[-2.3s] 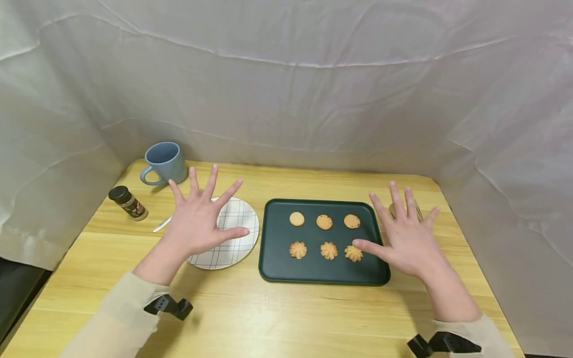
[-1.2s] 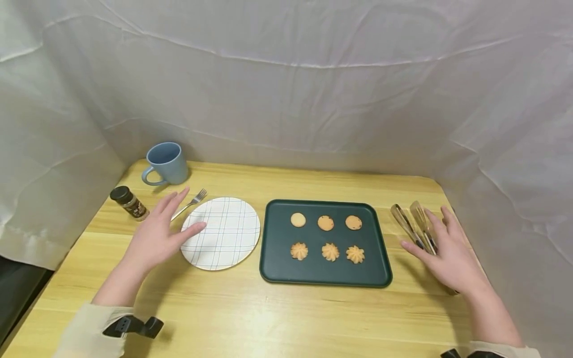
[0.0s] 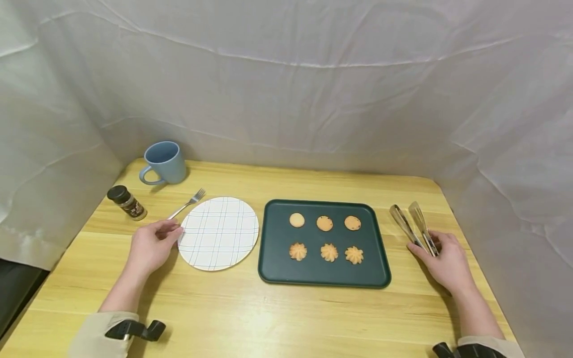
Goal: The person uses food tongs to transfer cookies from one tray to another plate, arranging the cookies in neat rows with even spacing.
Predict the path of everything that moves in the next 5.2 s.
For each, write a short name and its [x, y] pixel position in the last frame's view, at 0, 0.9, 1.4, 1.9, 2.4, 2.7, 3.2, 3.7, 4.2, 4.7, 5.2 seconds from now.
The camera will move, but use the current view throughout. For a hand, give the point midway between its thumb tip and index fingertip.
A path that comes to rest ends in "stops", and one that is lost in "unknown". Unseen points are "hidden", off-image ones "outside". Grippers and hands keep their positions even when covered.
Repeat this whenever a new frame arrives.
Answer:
metal food tongs: [427, 242] [428, 237] [416, 227] [407, 228] [397, 228] [390, 230] [389, 229] [389, 228] [383, 221] [366, 213] [340, 208]
round speckled cookie: [352, 223] [352, 223] [352, 223] [352, 223] [352, 223] [352, 223] [352, 222] [351, 220] [343, 213] [325, 208] [301, 207]
right hand: [420, 238] [423, 235] [413, 225] [402, 222] [392, 225] [388, 228] [386, 228] [388, 226] [380, 218] [362, 211] [336, 208]

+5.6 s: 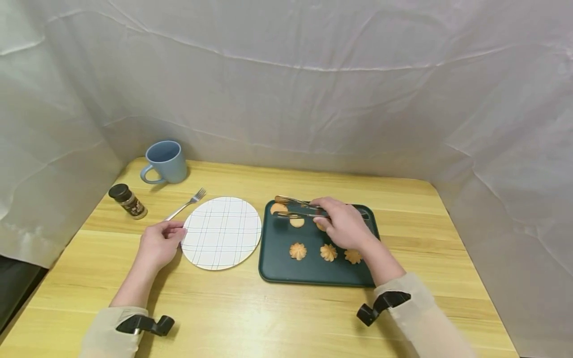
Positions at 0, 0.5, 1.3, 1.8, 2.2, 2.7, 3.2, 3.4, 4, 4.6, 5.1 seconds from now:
metal food tongs: [318, 210] [295, 214] [284, 217] [303, 211] [331, 210] [353, 218] [363, 223] stops
round speckled cookie: [278, 210] [256, 217] [247, 221] stops
right hand: [313, 211] [289, 215] [278, 216] [297, 211] [325, 209] [346, 217] [355, 223] stops

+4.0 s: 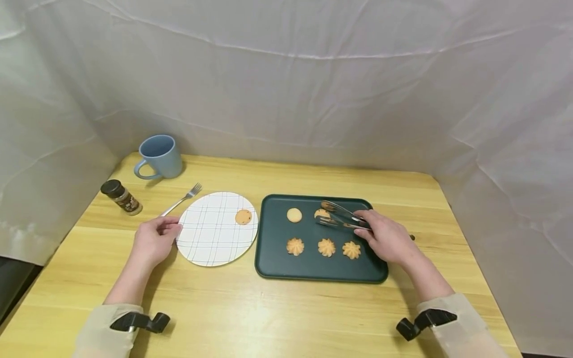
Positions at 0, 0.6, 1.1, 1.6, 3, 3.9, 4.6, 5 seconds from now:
metal food tongs: [362, 223] [361, 222] [360, 219] [350, 216] [285, 210] [263, 213] stops
round speckled cookie: [321, 217] [321, 216] [319, 215] [309, 212] [244, 213] [225, 216] stops
right hand: [356, 222] [357, 220] [354, 219] [344, 216] [280, 211] [256, 211] stops

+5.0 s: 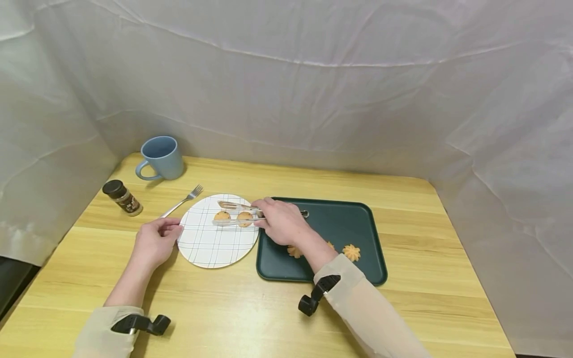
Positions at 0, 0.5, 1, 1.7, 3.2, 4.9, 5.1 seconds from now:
metal food tongs: [261, 215] [277, 215] [306, 213] [329, 218] [334, 220] [310, 213] [301, 212]
pale plain round cookie: [295, 217] [295, 217] [295, 217] [295, 217] [295, 216] [268, 210] [260, 210]
right hand: [254, 214] [271, 215] [299, 213] [319, 215] [327, 219] [302, 212] [294, 212]

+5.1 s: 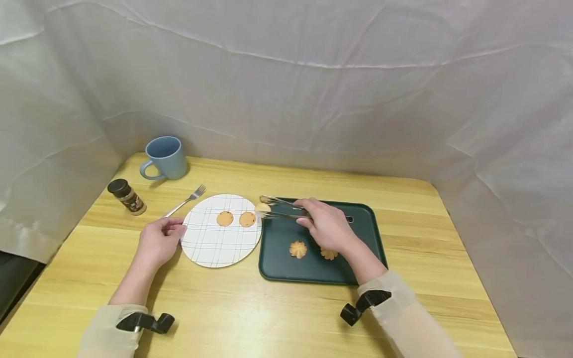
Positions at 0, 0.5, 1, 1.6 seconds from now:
metal food tongs: [304, 212] [283, 212] [264, 214] hidden
pale plain round cookie: [262, 210] [242, 212] [224, 215] hidden
right hand: [297, 212] [277, 213] [257, 213] unknown

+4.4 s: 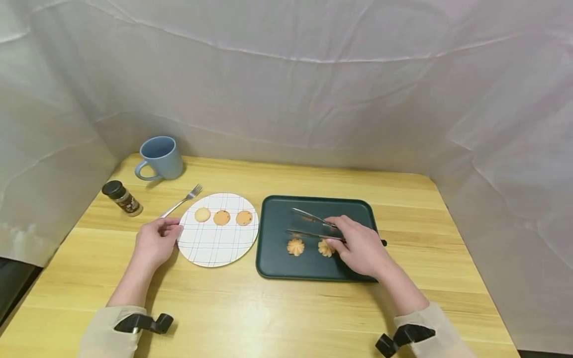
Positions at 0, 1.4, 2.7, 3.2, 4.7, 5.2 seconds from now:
metal food tongs: [336, 232] [336, 249] [328, 238] [316, 234] [281, 235] [282, 234]
flower-shaped butter cookie: [295, 247] [295, 246] [285, 234] [270, 231] [239, 236] [239, 238]
right hand: [327, 230] [330, 249] [321, 239] [306, 235] [272, 235] [274, 234]

